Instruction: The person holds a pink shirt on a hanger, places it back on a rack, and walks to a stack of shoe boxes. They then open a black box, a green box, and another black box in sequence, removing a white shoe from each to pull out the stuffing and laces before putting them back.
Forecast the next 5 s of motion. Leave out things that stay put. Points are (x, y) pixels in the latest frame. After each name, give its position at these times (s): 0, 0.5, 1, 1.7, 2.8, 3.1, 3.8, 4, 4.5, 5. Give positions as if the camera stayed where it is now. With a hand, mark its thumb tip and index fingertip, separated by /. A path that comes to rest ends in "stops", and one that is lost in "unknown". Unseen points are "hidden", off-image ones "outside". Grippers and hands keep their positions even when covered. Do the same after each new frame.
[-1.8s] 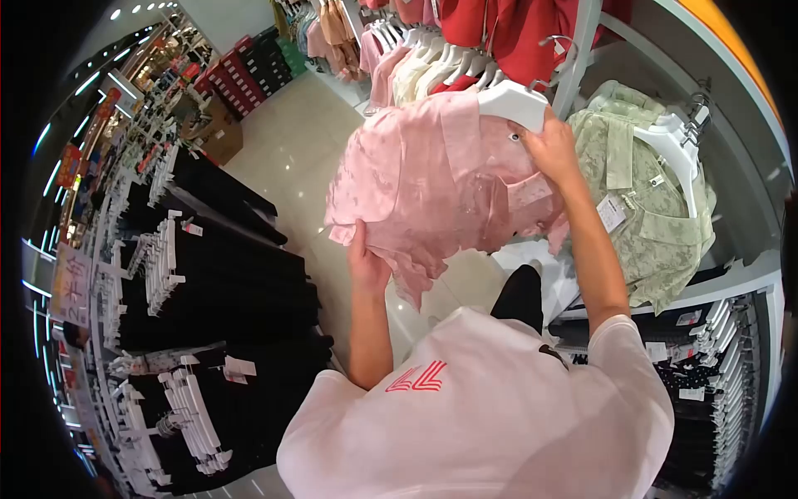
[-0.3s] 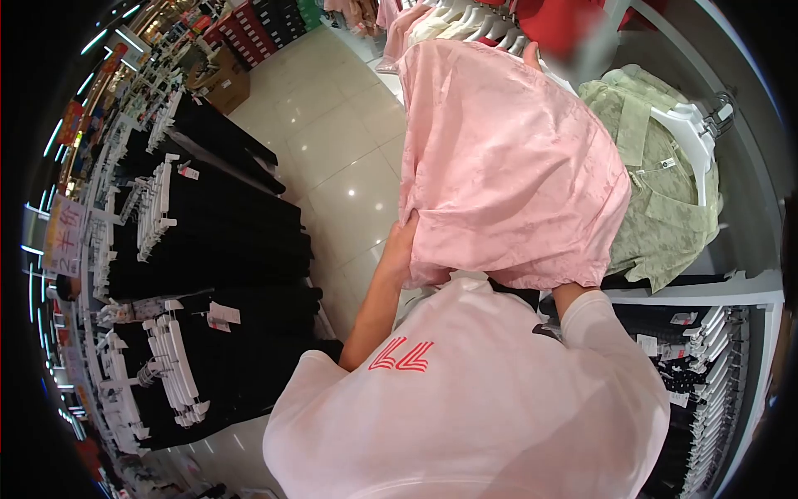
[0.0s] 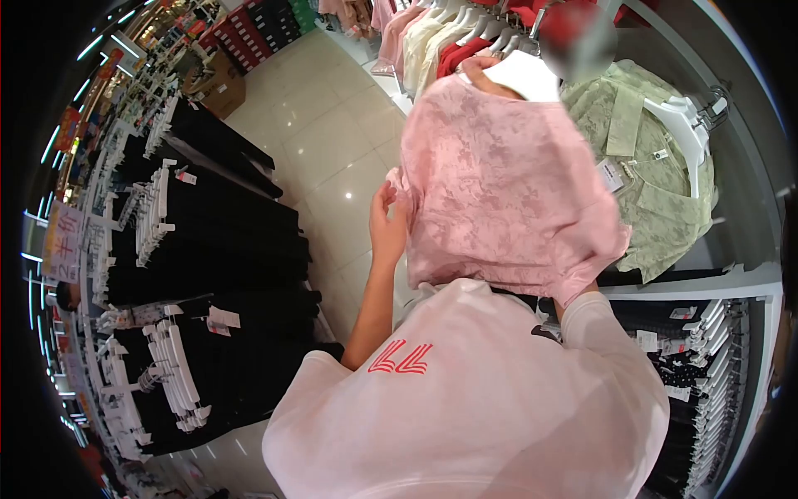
pink shirt on a white hanger: (499, 187) (417, 200) (427, 147) (424, 173) (374, 222) (348, 170) (313, 80) (306, 64) (280, 29) (275, 19)
left hand: (400, 196)/(386, 181) (402, 171)/(399, 140) (367, 57)/(370, 38) (343, 112)/(351, 121) (371, 226)/(366, 219) (349, 177)/(345, 175) (315, 97)/(309, 93) (308, 84)/(305, 82) (287, 41)/(286, 39) (271, 32)/(264, 30)
right hand: (454, 90)/(459, 77) (467, 123)/(466, 88) (409, 216)/(409, 185) (475, 256)/(474, 244) (384, 209)/(387, 199) (367, 159)/(367, 151) (318, 78)/(324, 78) (309, 61)/(316, 61) (287, 24)/(294, 23) (277, 14)/(280, 15)

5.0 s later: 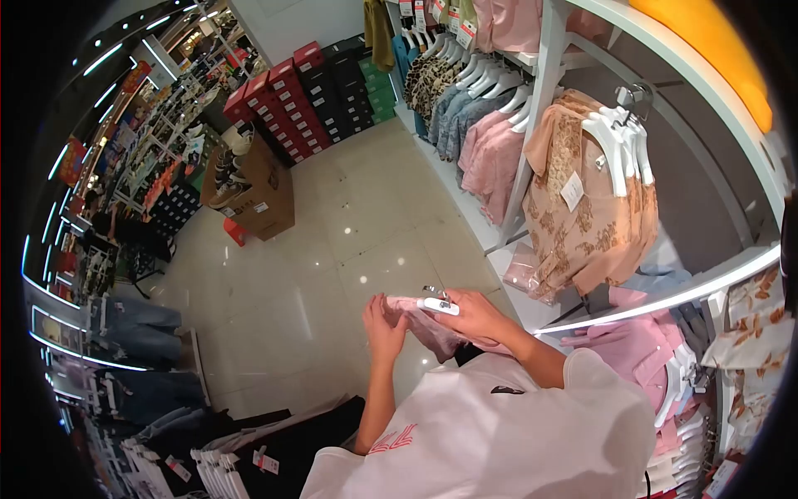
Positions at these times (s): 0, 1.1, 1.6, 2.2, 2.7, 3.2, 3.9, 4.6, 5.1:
pink shirt on a white hanger: (435, 329) (442, 110) (450, 105) (470, 130) (419, 58) hidden hidden hidden hidden
left hand: (404, 315)/(382, 296) (489, 109)/(498, 130) (476, 122)/(486, 130) (437, 132)/(441, 137) (385, 117)/(384, 124) (341, 104)/(344, 108) (313, 114)/(316, 117) (310, 107)/(312, 111) (317, 90)/(317, 93)
right hand: (440, 317)/(442, 304) (455, 115)/(472, 117) (496, 89)/(509, 95) (521, 100)/(533, 109) (376, 70)/(379, 63) (352, 46)/(353, 47) (335, 45)/(337, 46) (357, 43)/(365, 54) (363, 45)/(367, 54)

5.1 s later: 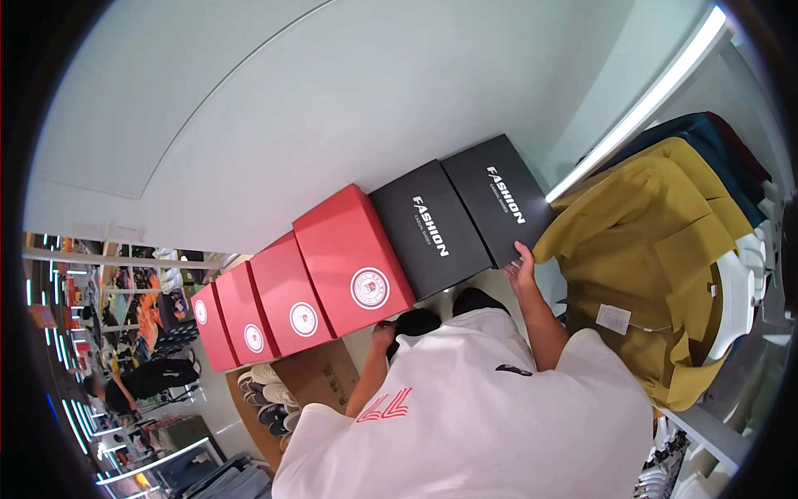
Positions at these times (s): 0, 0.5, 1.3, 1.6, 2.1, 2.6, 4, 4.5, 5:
black FASHION shoe box: (499, 197) (501, 196) (326, 269) (336, 272) (328, 273) (287, 297) (285, 290) stops
white lace-up sneaker: hidden hidden hidden hidden hidden (285, 289) (257, 279) (256, 239) (244, 270)
white tissue paper: hidden hidden hidden hidden hidden (288, 316) (253, 335) (297, 331) (232, 367)
left hand: (394, 322)/(392, 320) (396, 330)/(392, 323) (267, 330)/(282, 312) (287, 325)/(293, 313) (288, 326)/(287, 325) (228, 302)/(232, 291) (232, 281)/(233, 262) (297, 293)/(271, 260) (193, 283)/(203, 248)
right hand: (519, 243)/(515, 244) (545, 252)/(526, 246) (401, 240)/(402, 231) (435, 222)/(448, 197) (414, 231)/(420, 208) (367, 195)/(359, 179) (251, 268)/(247, 255) (259, 232)/(258, 192) (250, 201)/(240, 237)

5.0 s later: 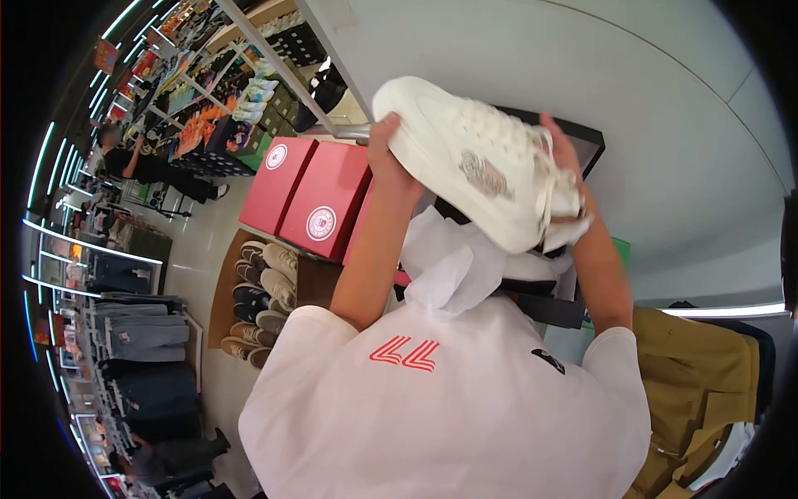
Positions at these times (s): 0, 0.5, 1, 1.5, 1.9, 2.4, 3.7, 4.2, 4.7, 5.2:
white lace-up sneaker: (478, 165) (467, 166) (466, 203) (453, 203) (448, 202) (454, 199) (449, 203) (465, 197) stops
white foam shoe stuffing: hidden hidden (480, 226) (457, 240) (455, 251) (460, 239) (456, 254) (521, 93) (533, 235) (533, 235)
left hand: (401, 118)/(426, 99) (364, 140)/(383, 114) (433, 156)/(423, 138) (440, 164)/(466, 152) (441, 172)/(472, 166) (436, 185)/(446, 171) (486, 274)/(424, 223) (474, 266)/(441, 221) (455, 205)/(447, 196) (443, 193)/(453, 203)
right hand: (543, 118)/(490, 132) (511, 198)/(523, 139) (460, 257)/(496, 201) (487, 255)/(502, 203) (459, 231)/(450, 222) (486, 141)/(468, 100) (469, 242)/(459, 237) (548, 96)/(508, 72) (521, 227)/(510, 199) (477, 197)/(467, 176)

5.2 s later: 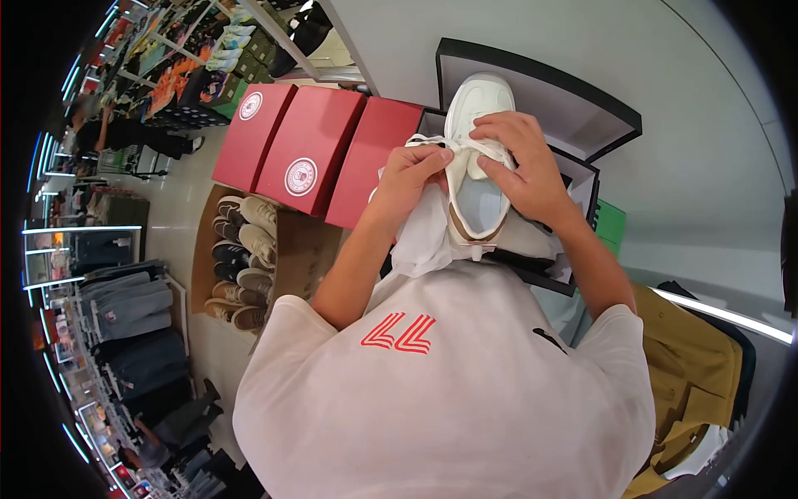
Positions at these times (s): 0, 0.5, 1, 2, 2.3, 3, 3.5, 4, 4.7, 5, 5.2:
white lace-up sneaker: (478, 160) (481, 161) (488, 167) (495, 180) (500, 180) (490, 180) (472, 181) (471, 183) (476, 179) stops
left hand: (446, 152)/(456, 164) (449, 157)/(458, 169) (496, 179)/(491, 155) (503, 116)/(496, 110) (496, 132)/(487, 114) (480, 148)/(470, 139) (442, 203)/(439, 177) (434, 220)/(439, 203) (450, 213)/(453, 197) stops
right hand: (487, 162)/(478, 137) (504, 169)/(511, 153) (516, 165)/(511, 141) (524, 126)/(517, 118) (525, 112)/(519, 119) (496, 167)/(499, 129) (493, 186)/(475, 142) (486, 190)/(472, 146) (503, 197)/(481, 177) (487, 270)/(473, 227) (477, 286)/(471, 226)

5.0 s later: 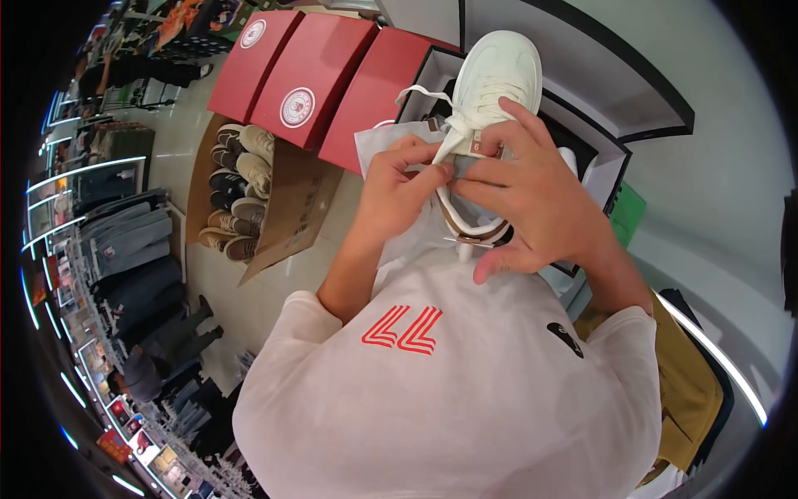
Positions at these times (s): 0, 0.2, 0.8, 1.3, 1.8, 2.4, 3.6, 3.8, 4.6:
white lace-up sneaker: (486, 135) (488, 136) (539, 153) (537, 154) (536, 157) (541, 171) (520, 148) stops
white foam shoe stuffing: (567, 162) (567, 162) (567, 162) (567, 162) (567, 162) (567, 162) (604, 192) (593, 200) (643, 179)
left hand: (446, 171)/(454, 149) (444, 171)/(453, 145) (527, 276)/(535, 240) (528, 262)/(543, 230) (524, 267)/(541, 236) (531, 191)/(553, 165) (538, 147)/(537, 120) (534, 142)/(534, 118) (541, 142)/(536, 120)
right hand: (480, 249)/(473, 192) (466, 263)/(471, 189) (574, 210)/(585, 194) (584, 203)/(576, 192) (581, 206)/(573, 194) (590, 197)/(589, 178) (622, 241)/(649, 209) (621, 244)/(628, 201) (630, 234)/(653, 158)

